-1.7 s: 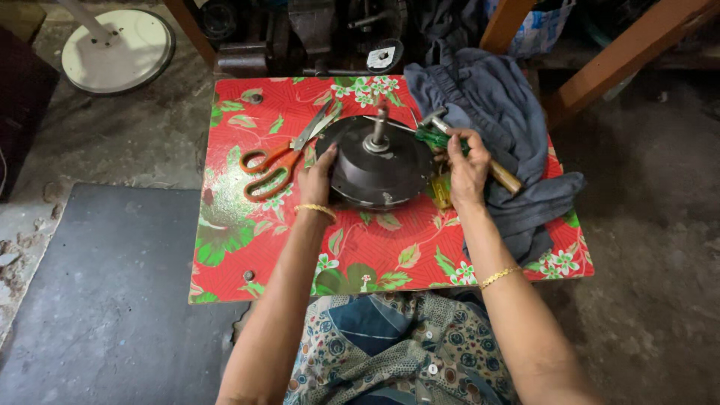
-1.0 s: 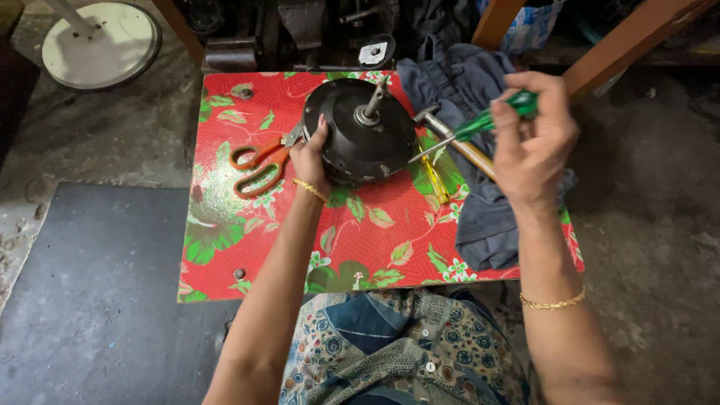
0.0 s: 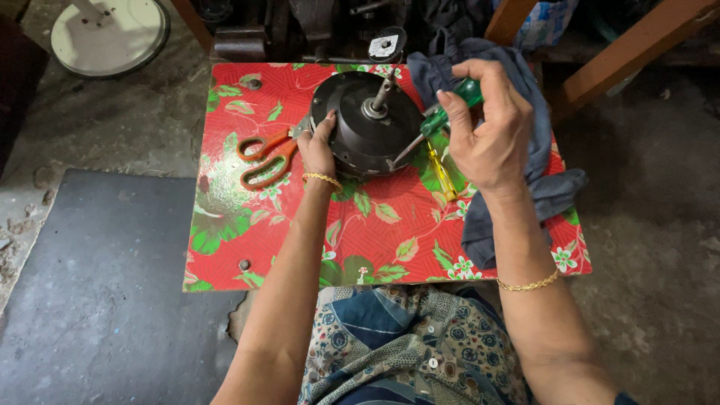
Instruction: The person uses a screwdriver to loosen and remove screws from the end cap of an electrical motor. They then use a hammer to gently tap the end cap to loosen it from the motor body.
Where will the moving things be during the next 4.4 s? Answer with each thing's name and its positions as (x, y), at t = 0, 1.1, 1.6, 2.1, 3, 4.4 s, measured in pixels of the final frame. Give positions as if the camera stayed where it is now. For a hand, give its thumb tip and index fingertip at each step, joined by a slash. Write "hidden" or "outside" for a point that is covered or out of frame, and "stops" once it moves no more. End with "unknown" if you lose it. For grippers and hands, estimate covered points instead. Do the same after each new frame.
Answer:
green-handled screwdriver: (439, 120) (447, 135) (438, 143) (436, 139) (436, 151) (435, 135)
right hand: (445, 88)/(464, 77) (447, 100)/(477, 98) (430, 141)/(454, 119) (430, 107)/(455, 107) (476, 93)/(464, 129) (476, 61)/(465, 83)

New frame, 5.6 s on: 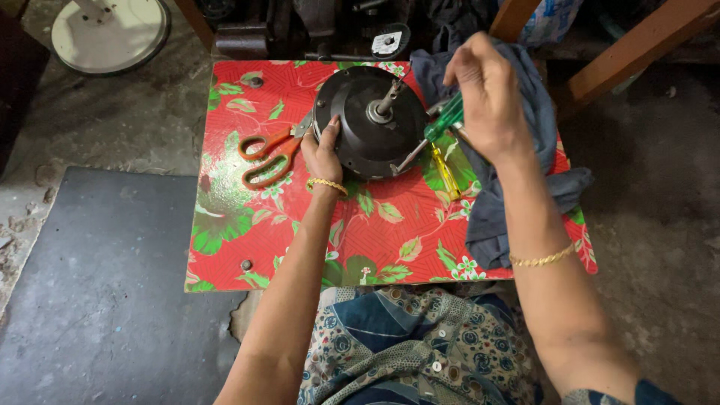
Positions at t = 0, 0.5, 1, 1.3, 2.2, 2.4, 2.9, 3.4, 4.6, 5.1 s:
green-handled screwdriver: (441, 125) (430, 134) (429, 138) (437, 129) (432, 134) (435, 131) (434, 129) (436, 134) (429, 137) (437, 127)
left hand: (330, 123)/(332, 117) (330, 122)/(331, 116) (327, 124)/(331, 118) (328, 124)/(329, 119) (329, 124)/(327, 119) (328, 125)/(326, 118) (329, 125)/(330, 120) (329, 124)/(327, 118) (328, 124)/(328, 119) (308, 128)/(309, 117)
right hand: (464, 53)/(459, 82) (497, 46)/(476, 112) (482, 46)/(452, 87) (463, 66)/(463, 82) (420, 111)/(451, 98) (422, 89)/(461, 91) (422, 90)/(456, 94) (423, 103)/(463, 96) (423, 138)/(431, 92) (422, 131)/(440, 90)

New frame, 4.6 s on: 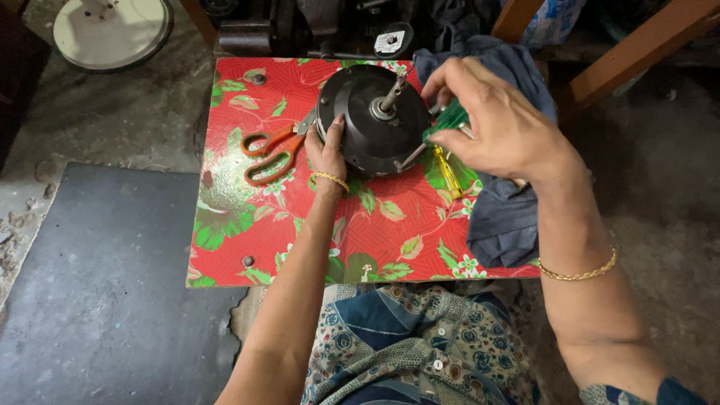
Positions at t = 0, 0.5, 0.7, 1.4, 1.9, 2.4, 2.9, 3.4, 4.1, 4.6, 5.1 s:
green-handled screwdriver: (439, 130) (446, 121) (443, 133) (447, 125) (441, 139) (500, 72) (479, 76) (473, 79) (473, 81) (483, 88) (477, 88)
left hand: (334, 120)/(335, 115) (314, 124)/(315, 113) (312, 127)/(312, 115) (321, 121)/(329, 116) (346, 132)/(327, 106) (336, 113)/(329, 92) (330, 100)/(333, 80) stops
right hand: (433, 132)/(442, 86) (431, 125)/(450, 85) (443, 110)/(454, 88) (439, 131)/(449, 82) (455, 143)/(451, 115) (503, 50)/(528, 33) (482, 66)/(494, 43) (481, 64)/(495, 44) (480, 69)/(494, 47) (486, 70)/(513, 60) (476, 67)/(506, 60)

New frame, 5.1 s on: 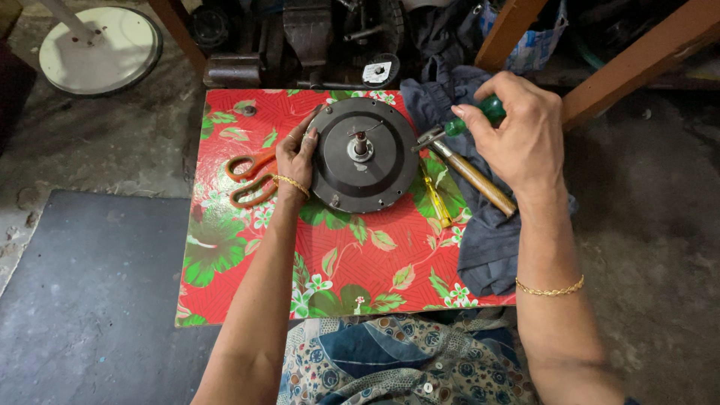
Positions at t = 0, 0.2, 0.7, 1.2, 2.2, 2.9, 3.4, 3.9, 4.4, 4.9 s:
green-handled screwdriver: (458, 126) (453, 129) (451, 124) (460, 130) (470, 120) (454, 125) (451, 130) (472, 131) (467, 121) (459, 129)
left hand: (314, 132)/(316, 113) (315, 131)/(316, 113) (323, 135)/(317, 112) (327, 139)/(329, 132) (327, 138)/(328, 132) (328, 138)/(329, 133) (325, 136)/(327, 130) stops
right hand: (456, 107)/(484, 101) (448, 112)/(474, 102) (450, 82)/(474, 87) (455, 112)/(483, 109) (534, 52)/(506, 105) (500, 45)/(484, 99) (500, 47)/(476, 86) (533, 63)/(516, 82) (522, 62)/(489, 102) (457, 124)/(487, 106)

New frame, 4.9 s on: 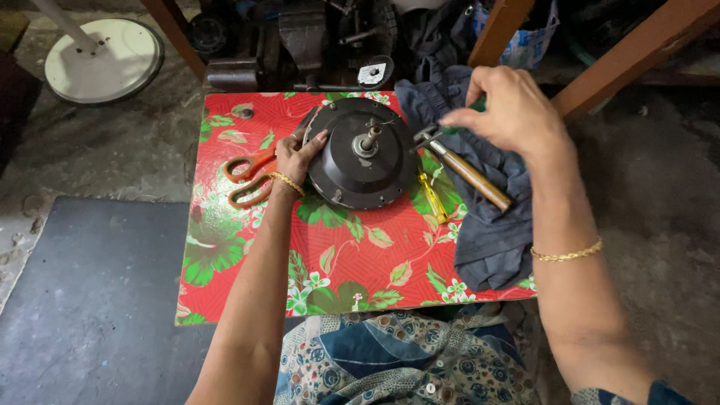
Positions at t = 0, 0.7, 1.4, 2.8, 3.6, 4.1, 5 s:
green-handled screwdriver: (453, 126) (443, 125) (454, 122) (450, 132) (449, 134) (460, 152) (467, 198)
left hand: (323, 137)/(324, 128) (323, 137)/(325, 130) (324, 138)/(326, 130) (319, 136)/(314, 111) stops
right hand: (451, 121)/(480, 103) (453, 119)/(457, 102) (453, 99)/(472, 88) (459, 122)/(462, 103) (439, 107)/(469, 97) (456, 148)/(471, 128) (407, 152)/(421, 157)

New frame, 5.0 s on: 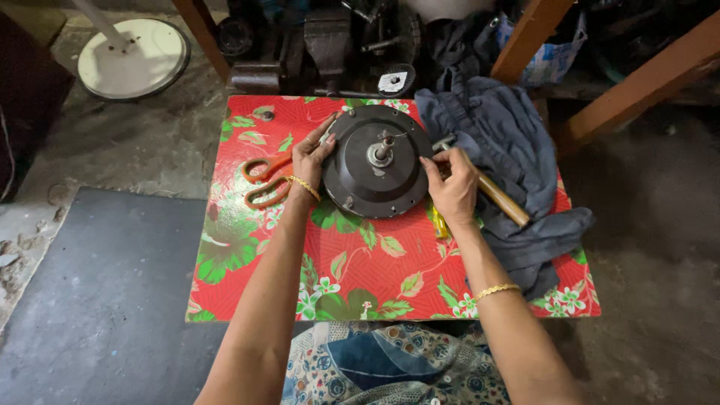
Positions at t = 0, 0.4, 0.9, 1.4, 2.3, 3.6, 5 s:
left hand: (333, 141)/(332, 115) (334, 139)/(333, 111) (361, 108)/(356, 100) (347, 110)/(342, 106) (358, 103)/(344, 105) (345, 114)/(340, 112) (344, 105)/(332, 101)

